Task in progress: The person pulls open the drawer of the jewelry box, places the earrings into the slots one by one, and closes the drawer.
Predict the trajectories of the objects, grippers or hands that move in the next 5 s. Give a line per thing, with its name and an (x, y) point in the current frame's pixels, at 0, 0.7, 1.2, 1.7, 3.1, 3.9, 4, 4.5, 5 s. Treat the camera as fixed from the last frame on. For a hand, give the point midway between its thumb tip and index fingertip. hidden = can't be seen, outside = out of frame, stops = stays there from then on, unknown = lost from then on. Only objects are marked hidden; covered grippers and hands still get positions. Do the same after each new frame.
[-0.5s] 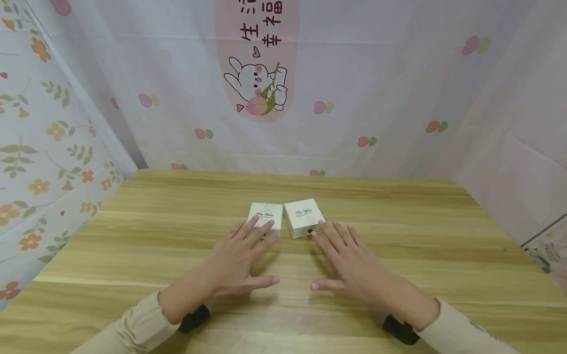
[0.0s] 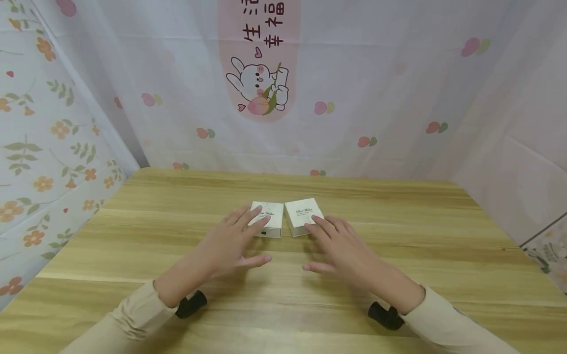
white jewelry box sleeve: (267, 216) (267, 216) (266, 217) (266, 217) (266, 223) (265, 229) (265, 229) (264, 233) (263, 236)
white drawer with black foam insert: (265, 233) (265, 233) (265, 232) (265, 233) (266, 241) (267, 247) (267, 247) (267, 250) hidden
left hand: (272, 238) (259, 214) (260, 215) (260, 216) (257, 226) (255, 235) (255, 236) (254, 243) (252, 248)
right hand: (308, 246) (288, 236) (280, 232) (278, 234) (287, 244) (284, 249) (283, 250) (282, 254) (278, 259)

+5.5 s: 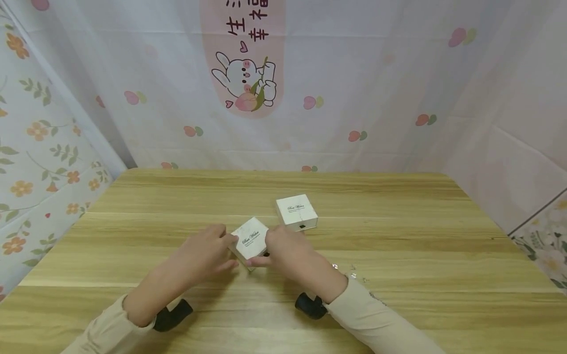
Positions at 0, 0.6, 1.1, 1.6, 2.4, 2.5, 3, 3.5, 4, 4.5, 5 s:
white jewelry box sleeve: (251, 241) (250, 242) (251, 243) (252, 247) (252, 253) (252, 254) (253, 258) stops
left hand: (238, 254) (246, 245) (259, 244) (261, 248) (260, 256) (260, 256) (260, 258) (260, 263) stops

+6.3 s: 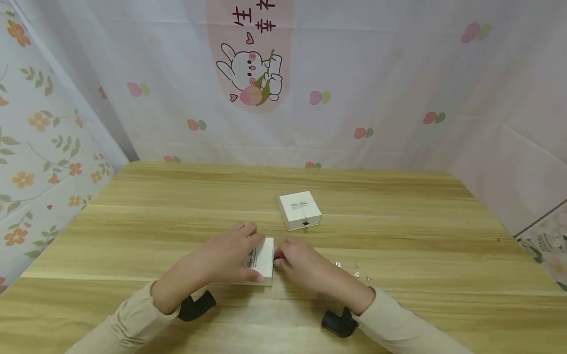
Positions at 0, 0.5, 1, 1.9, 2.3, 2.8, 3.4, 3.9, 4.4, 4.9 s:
right hand: (278, 262) (279, 264) (279, 263) (283, 262) (283, 262) (289, 263) (295, 263) (299, 264) (284, 253) (281, 258)

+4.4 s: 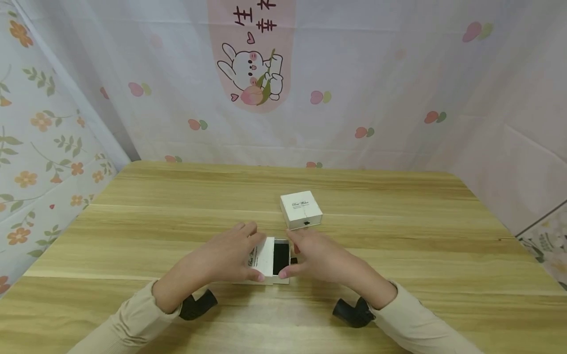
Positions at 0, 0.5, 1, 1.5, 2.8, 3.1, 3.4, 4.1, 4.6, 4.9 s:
white drawer with black foam insert: (281, 260) (281, 260) (281, 260) (281, 260) (284, 261) (286, 261) (288, 261) (292, 261) (297, 261) (297, 261)
right hand: (285, 252) (282, 258) (281, 262) (282, 261) (289, 260) (291, 259) (296, 260) (303, 260) (308, 261) (308, 260)

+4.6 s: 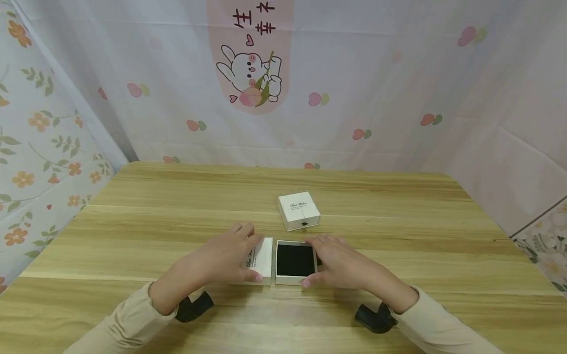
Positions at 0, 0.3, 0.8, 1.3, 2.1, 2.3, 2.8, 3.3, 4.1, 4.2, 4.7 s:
left hand: (265, 260) (265, 261) (265, 260) (282, 258) (287, 261) stops
right hand: (306, 261) (306, 261) (306, 261) (306, 261) (306, 261) (307, 262) (306, 254) (334, 248) (361, 267) stops

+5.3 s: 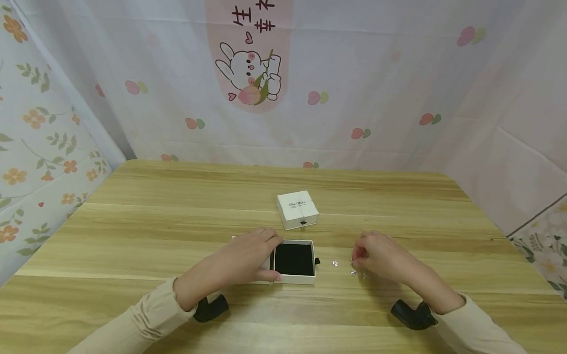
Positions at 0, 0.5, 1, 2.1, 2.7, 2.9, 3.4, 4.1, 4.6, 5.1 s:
small silver star earring: (352, 262) (343, 254) (326, 247) (301, 253) stops
right hand: (357, 265) (351, 254) (332, 248) (307, 255) (307, 255) (307, 254) (307, 255) (307, 256) (308, 256) (309, 250)

